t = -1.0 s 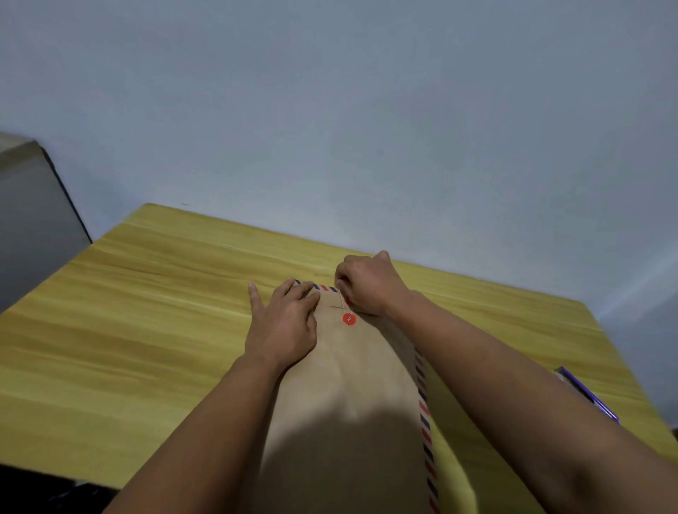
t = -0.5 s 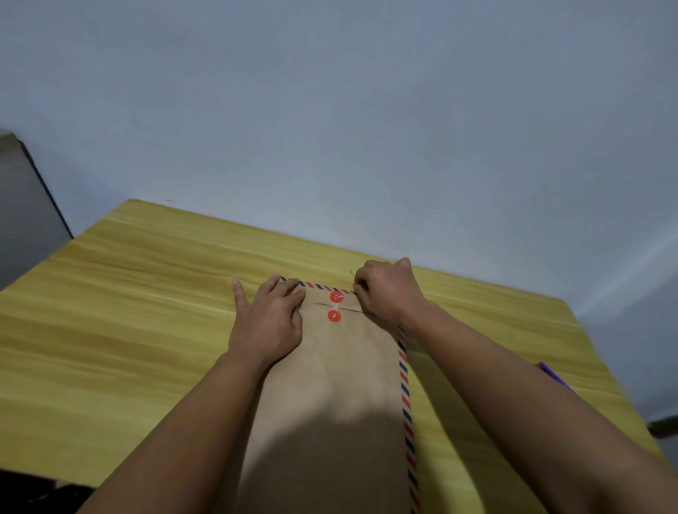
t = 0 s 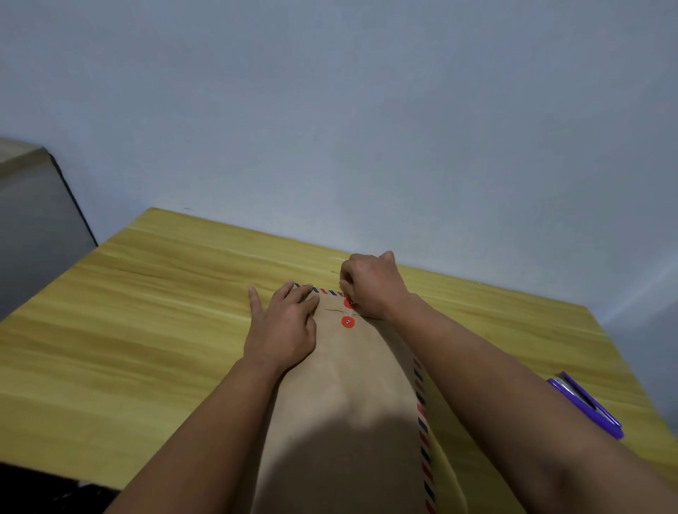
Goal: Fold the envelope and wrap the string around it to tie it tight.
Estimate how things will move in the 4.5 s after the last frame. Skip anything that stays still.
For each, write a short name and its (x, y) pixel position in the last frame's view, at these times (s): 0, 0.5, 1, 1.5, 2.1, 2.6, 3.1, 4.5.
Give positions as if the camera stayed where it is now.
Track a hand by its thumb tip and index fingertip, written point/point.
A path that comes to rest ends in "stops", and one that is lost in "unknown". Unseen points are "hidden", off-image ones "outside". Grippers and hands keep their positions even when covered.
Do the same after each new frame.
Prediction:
brown airmail envelope with striped border: (341, 400) (340, 397) (341, 399) (341, 400) (343, 401) (341, 401) (340, 401) (371, 365)
left hand: (306, 316)/(316, 298) (306, 317)/(316, 300) (306, 316)/(316, 297) (307, 316)/(317, 301) (306, 317)/(322, 301) (306, 318)/(322, 301) (305, 318)/(321, 298) (357, 341)/(336, 313)
right hand: (349, 274)/(349, 284) (379, 310)/(378, 318) (361, 332)/(363, 342) (337, 318)/(344, 320) (342, 291)/(346, 299) (363, 287)/(366, 295) (403, 315)/(410, 321) (412, 338)/(426, 325)

